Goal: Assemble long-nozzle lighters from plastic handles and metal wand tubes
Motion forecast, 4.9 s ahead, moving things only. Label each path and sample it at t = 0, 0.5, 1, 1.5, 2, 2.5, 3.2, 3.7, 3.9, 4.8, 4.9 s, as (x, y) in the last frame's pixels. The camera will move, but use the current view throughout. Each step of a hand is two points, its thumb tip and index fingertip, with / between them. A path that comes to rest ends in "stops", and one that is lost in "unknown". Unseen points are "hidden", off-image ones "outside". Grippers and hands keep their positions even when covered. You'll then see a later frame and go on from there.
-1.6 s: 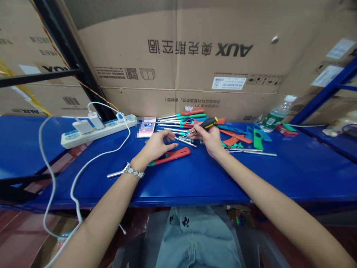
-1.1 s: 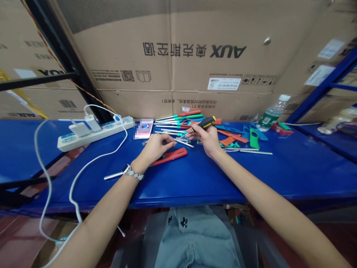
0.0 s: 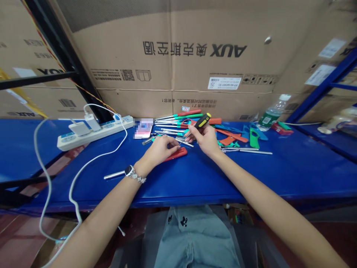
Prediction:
black and yellow screwdriver: (199, 124) (199, 126) (199, 124) (197, 125) (196, 125) (194, 126) (192, 126) (184, 125) (188, 126) stops
left hand: (181, 148)/(179, 148) (183, 158)/(182, 153) (183, 158)/(182, 153) (183, 158)/(182, 153) (184, 158)/(182, 153) (184, 158)/(182, 153) (199, 122)/(192, 121) (198, 118)/(191, 117) (197, 117)/(201, 114) (199, 119)/(190, 117) (198, 119)/(195, 119)
right hand: (188, 124)/(190, 130) (186, 127)/(192, 130) (186, 126)/(192, 130) (185, 128)/(190, 130) (184, 129)/(191, 131) (180, 131)/(187, 131) (179, 135)/(186, 134) (174, 137)/(185, 138) (178, 137)/(183, 136) (180, 135)/(189, 137) (179, 136)/(187, 135)

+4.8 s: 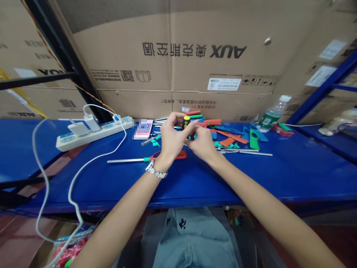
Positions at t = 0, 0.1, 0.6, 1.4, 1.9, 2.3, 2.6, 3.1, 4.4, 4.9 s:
left hand: (198, 119)/(189, 117) (197, 119)/(194, 119) (198, 119)/(187, 117) (192, 118)/(194, 120) (196, 121)/(193, 120) (200, 122)/(187, 118) (196, 117)/(196, 120) (198, 119)/(190, 119) (190, 127)/(190, 126) (184, 157)/(182, 154)

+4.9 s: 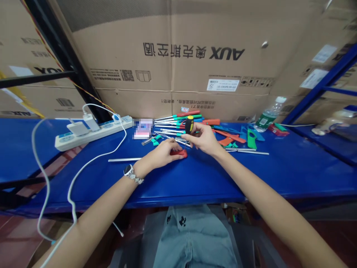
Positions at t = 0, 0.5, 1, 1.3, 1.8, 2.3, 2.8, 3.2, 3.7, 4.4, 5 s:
black and yellow screwdriver: (189, 128) (189, 128) (187, 130) (187, 128) (196, 121) (191, 137) (190, 140) (189, 140) (190, 140) (190, 144) (186, 149)
red long-nozzle lighter with green collar: (161, 156) (161, 157) (163, 158) (162, 157) (161, 157) (159, 157) (159, 157) (159, 157) (161, 157) (166, 150) (189, 116)
left hand: (185, 157)/(182, 154) (184, 157)/(181, 155) (184, 158)/(183, 155) (184, 157)/(182, 155) (186, 157)/(183, 154) (140, 137)/(143, 127) (137, 135)/(146, 132) (139, 136)/(146, 127) (183, 162)/(177, 154) (182, 155)/(181, 147) (174, 119)/(178, 119)
right hand: (180, 137)/(192, 136) (182, 136)/(179, 134) (175, 139)/(183, 136) (183, 134)/(182, 135) (186, 125)/(194, 131) (185, 137)/(195, 143) (185, 142)/(195, 148) (185, 142)/(194, 149) (190, 143)/(195, 146) (182, 142)/(186, 148) (206, 119)/(208, 117)

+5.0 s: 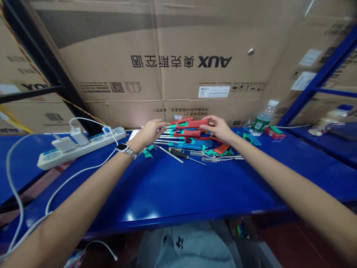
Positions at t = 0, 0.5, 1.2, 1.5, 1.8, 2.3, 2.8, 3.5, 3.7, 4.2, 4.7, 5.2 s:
black and yellow screwdriver: (182, 156) (182, 156) (182, 156) (182, 156) (182, 156) (182, 156) (182, 154) (183, 151) (182, 141) stops
orange plastic handle half-shell: (226, 144) (226, 144) (226, 144) (226, 144) (230, 141) (233, 136) (205, 157) (174, 169) stops
metal wand tube with attached clear gas tank: (171, 154) (171, 154) (171, 154) (171, 154) (171, 154) (171, 154) (171, 154) (171, 154) (171, 154) (171, 154) (171, 154) (160, 145)
left hand: (166, 128)/(171, 127) (167, 128)/(170, 128) (170, 130)/(172, 128) (199, 134)/(200, 135) (217, 139)/(218, 139) (222, 139)/(224, 132) (198, 164)/(198, 153) (164, 157)/(167, 158) (165, 154)/(169, 153) (166, 155)/(172, 155) (153, 146)/(165, 143) (139, 141)/(147, 140)
right hand: (198, 127)/(201, 124) (195, 126)/(195, 123) (203, 127)/(202, 123) (231, 132)/(224, 132) (235, 144)/(233, 143) (239, 135)/(235, 138) (206, 153)/(207, 159) (188, 154)/(190, 154) (187, 144)/(189, 144) (188, 141)/(186, 140) (188, 155)/(189, 155) (173, 153)/(176, 154)

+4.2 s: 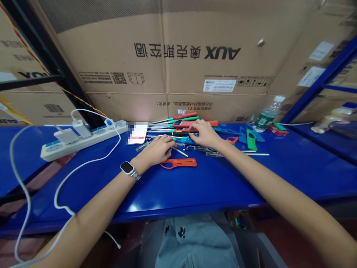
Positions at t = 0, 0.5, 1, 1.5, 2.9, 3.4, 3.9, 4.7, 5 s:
metal wand tube with attached clear gas tank: (176, 150) (176, 150) (166, 138) (175, 118) (141, 120) (147, 124) (146, 122) (153, 127) (154, 127)
left hand: (169, 149)/(175, 149) (157, 139)/(169, 137) (143, 134)/(151, 133) (169, 131)/(161, 128) (156, 109)/(158, 122) (161, 112)/(163, 124) (162, 113)/(163, 126) (171, 123)/(169, 134) (172, 124)/(170, 136)
right hand: (192, 135)/(190, 135) (192, 149)/(193, 149) (177, 146)/(180, 148) (180, 117)/(186, 121) (176, 151)/(181, 147) (167, 151)/(172, 147) (174, 145)/(181, 145) (176, 149)/(178, 146) (175, 144)/(180, 150)

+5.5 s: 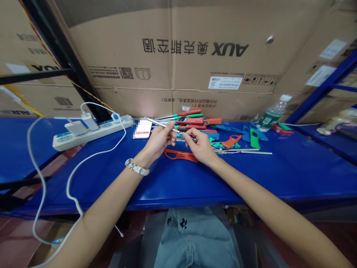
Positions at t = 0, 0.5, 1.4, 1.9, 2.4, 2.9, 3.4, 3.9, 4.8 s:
metal wand tube with attached clear gas tank: (163, 126) (163, 126) (166, 128) (172, 136) (170, 135) (170, 135) (168, 139) stops
left hand: (178, 120)/(175, 133) (181, 121)/(178, 133) (175, 118)/(165, 120) (181, 141)/(187, 140) (180, 135)/(179, 140) (178, 137)/(174, 144) (176, 142)/(170, 149) (174, 139)/(170, 147) (174, 138)/(170, 147)
right hand: (182, 133)/(186, 141) (182, 140)/(182, 140) (181, 141)/(182, 145) (182, 137)/(185, 142) (192, 131)/(187, 137) (184, 138)/(186, 139) (185, 146)/(184, 142) (183, 155)/(187, 151) (189, 164)/(185, 156)

